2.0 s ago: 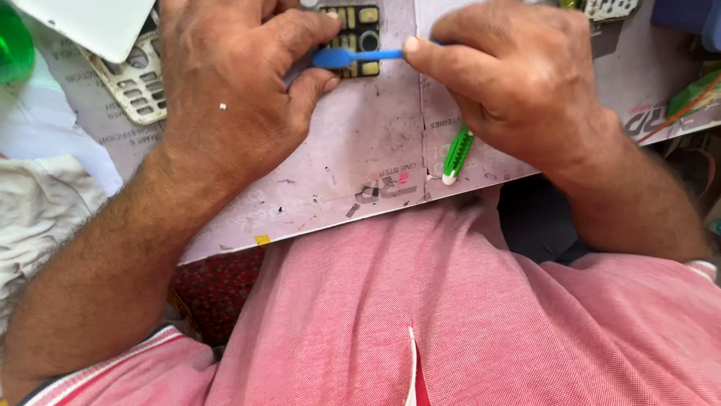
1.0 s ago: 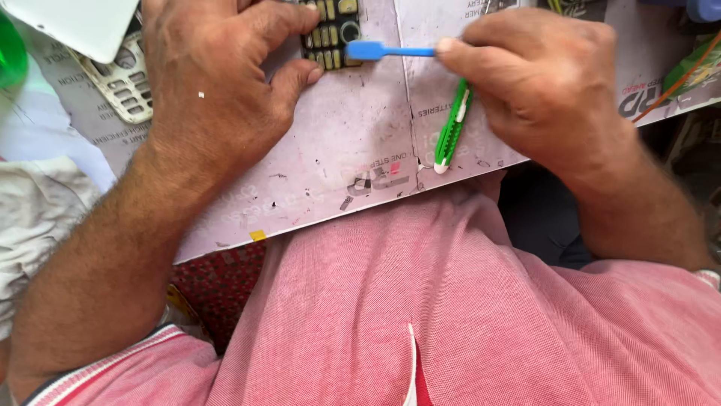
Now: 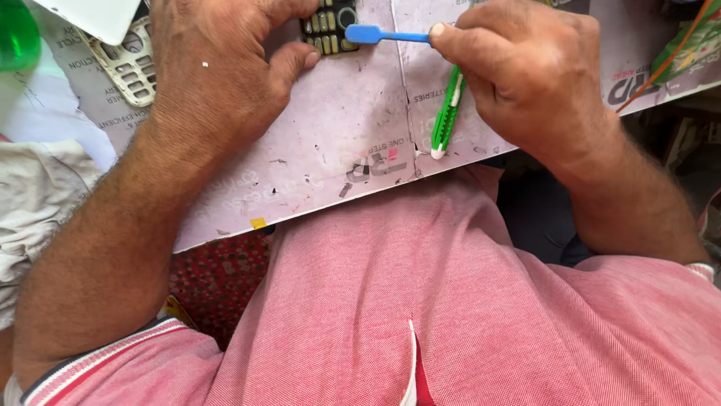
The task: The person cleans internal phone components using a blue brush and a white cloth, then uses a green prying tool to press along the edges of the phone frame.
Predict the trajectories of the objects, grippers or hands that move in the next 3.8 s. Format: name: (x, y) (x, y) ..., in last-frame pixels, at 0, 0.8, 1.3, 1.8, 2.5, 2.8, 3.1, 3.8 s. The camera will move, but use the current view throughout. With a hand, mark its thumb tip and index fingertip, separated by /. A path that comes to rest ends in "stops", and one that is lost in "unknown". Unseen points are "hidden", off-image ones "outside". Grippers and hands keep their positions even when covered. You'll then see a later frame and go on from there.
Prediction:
blue brush: (421, 38) (397, 1) outside outside (455, 42) (417, 4) (432, 5) (443, 20)
rubber phone keypad: (331, 23) (331, 23) (331, 23) (331, 23) (337, 26) (334, 44) (344, 36) (337, 47)
left hand: (310, 59)/(306, 14) (309, 60)/(292, 24) (313, 61)/(289, 38) (311, 57)/outside (308, 31)/(312, 33) (321, 50)/(319, 41) (290, 35)/outside (298, 53)/(318, 2)
right hand: (471, 52)/(450, 43) (443, 31)/(428, 20) outside (454, 19)/(429, 3) (423, 1)/(414, 10) (359, 45)/(362, 1) (369, 35)/outside (465, 58)/(472, 39)

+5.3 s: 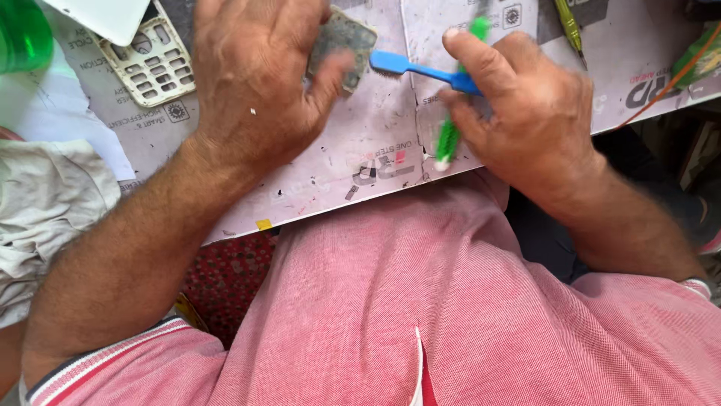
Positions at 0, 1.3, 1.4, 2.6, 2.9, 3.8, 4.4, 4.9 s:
blue brush: (453, 79) (409, 21) (421, 19) (421, 45) (397, 38) hidden hidden (437, 44)
rubber phone keypad: (341, 48) (350, 53) (349, 57) (336, 64) (339, 65) (382, 71) (382, 71) (341, 46)
green utility knife: (462, 99) (572, 22) stops
left hand: (332, 56)/(326, 26) (333, 64)/(327, 55) (332, 65)/(326, 57) (331, 78)/(311, 57) (338, 73)/(315, 54) (352, 85)/(340, 51) (348, 80)/(332, 33) (328, 85)/(300, 48)
right hand: (454, 87)/(462, 36) (485, 67)/(442, 34) (481, 68)/(434, 37) (461, 80)/(430, 57) (442, 80)/(402, 55) unknown

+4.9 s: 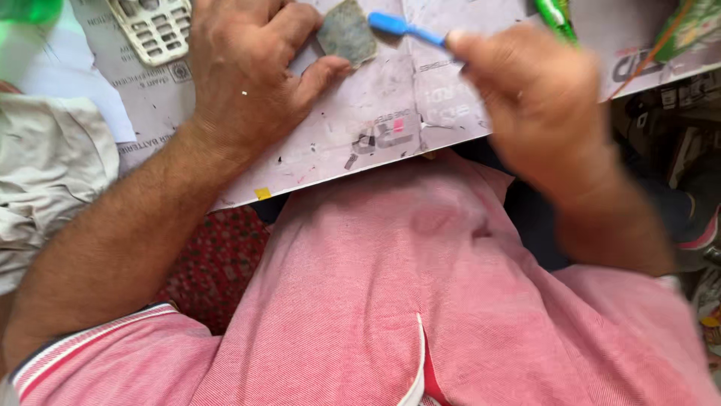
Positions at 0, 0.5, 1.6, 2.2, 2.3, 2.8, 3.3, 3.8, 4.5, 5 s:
blue brush: (435, 41) (389, 51) (391, 26) (383, 44) (387, 45) (398, 75) (400, 49) (404, 38) (411, 49) (404, 74)
rubber phone keypad: (347, 34) (343, 36) (344, 26) (353, 29) (354, 25) (356, 47) (356, 38) (354, 26) (351, 35) (356, 34)
left hand: (332, 77)/(307, 40) (337, 78)/(318, 42) (343, 76)/(315, 51) (346, 77)/(317, 51) (344, 76)/(316, 51) (330, 84)/(343, 22) (328, 74)/(320, 59) (331, 66)/(325, 48) (323, 54)/(318, 54) (325, 52)/(318, 53)
right hand: (480, 58)/(463, 31) (438, 67)/(413, 47) (423, 67)/(401, 43) (421, 67)/(401, 45) (423, 66)/(403, 45) (429, 92)/(414, 78) (443, 66)/(420, 52) (437, 68)/(417, 56) (443, 74)/(422, 58) (445, 85)/(418, 65)

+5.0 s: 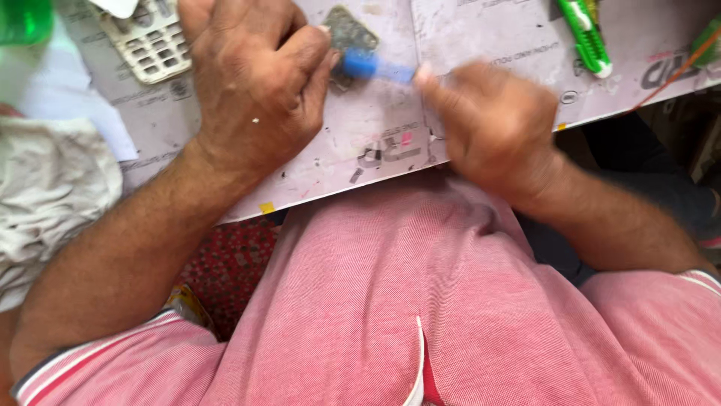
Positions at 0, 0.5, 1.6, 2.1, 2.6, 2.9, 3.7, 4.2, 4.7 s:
blue brush: (406, 74) (403, 66) (382, 47) (388, 12) (419, 67) (403, 38) (408, 77) (415, 42) (396, 77)
left hand: (318, 55)/(310, 58) (314, 56)/(309, 57) (320, 64)/(315, 57) (326, 63)/(318, 63) (316, 60)/(326, 19) (333, 64)/(317, 43) (314, 56)/(320, 45) (311, 60)/(312, 62) (305, 67)/(313, 62)
right hand: (450, 84)/(421, 64) (438, 72)/(416, 55) (430, 60)/(406, 41) (437, 64)/(405, 41) (449, 74)/(425, 57) (457, 64)/(434, 51) (451, 72)/(426, 58) (450, 74)/(428, 64) (447, 77)/(421, 65)

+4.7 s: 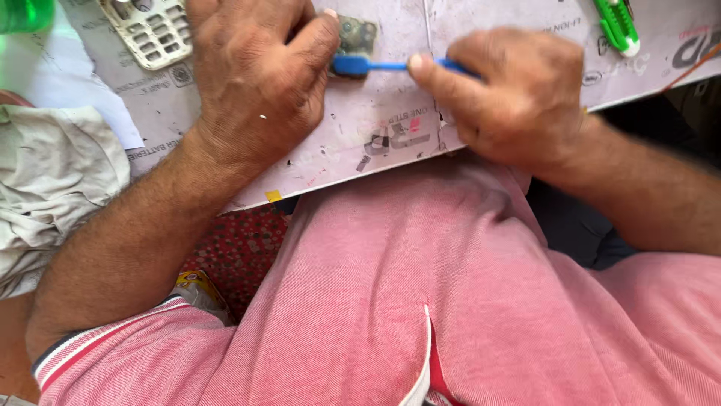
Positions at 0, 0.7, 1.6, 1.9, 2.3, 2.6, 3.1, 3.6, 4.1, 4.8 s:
blue brush: (402, 67) (422, 32) (407, 52) (404, 48) (424, 17) (445, 9) (406, 38) (428, 26) (400, 22) (386, 12)
rubber phone keypad: (353, 47) (350, 47) (351, 42) (350, 43) (351, 35) (340, 43) (337, 31) (329, 34) (332, 27) (336, 32)
left hand: (308, 56)/(315, 51) (313, 48)/(314, 49) (312, 48)/(319, 40) (311, 46)/(322, 35) (321, 54)/(325, 23) (306, 46)/outside (333, 72)/(327, 19) (318, 63)/(312, 3) (327, 73)/(290, 61) (333, 72)/(293, 63)
right hand: (456, 65)/(428, 53) (462, 56)/(436, 44) (456, 54)/(430, 46) (449, 53)/(423, 41) (468, 49)/(447, 35) (483, 37)/(467, 24) (450, 49)/(427, 40) (471, 54)/(451, 37) (447, 41)/(415, 23) (434, 35)/(402, 18)

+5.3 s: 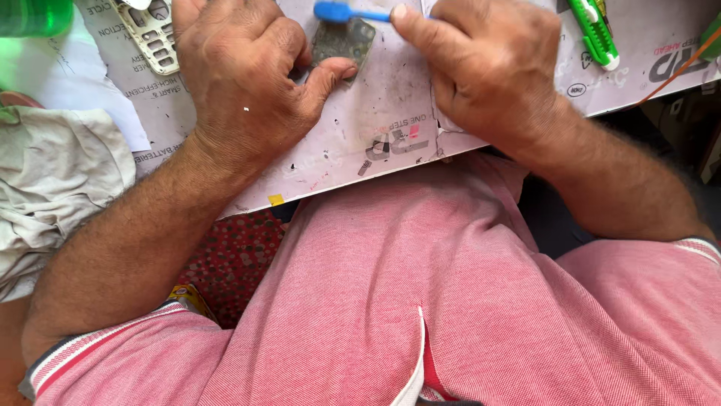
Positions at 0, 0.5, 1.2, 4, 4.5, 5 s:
blue brush: (383, 17) (372, 47) (400, 34) (420, 98) stops
rubber phone keypad: (341, 47) (347, 37) (348, 46) (267, 131) stops
left hand: (337, 84)/(297, 76) (340, 80)/(294, 78) (338, 78)/(307, 60) unknown
right hand: (432, 52)/(400, 31) (429, 54)/(399, 35) (446, 40)/(418, 27) (365, 124)/(358, 123) (338, 134)/(328, 131) (321, 155)/(305, 130)

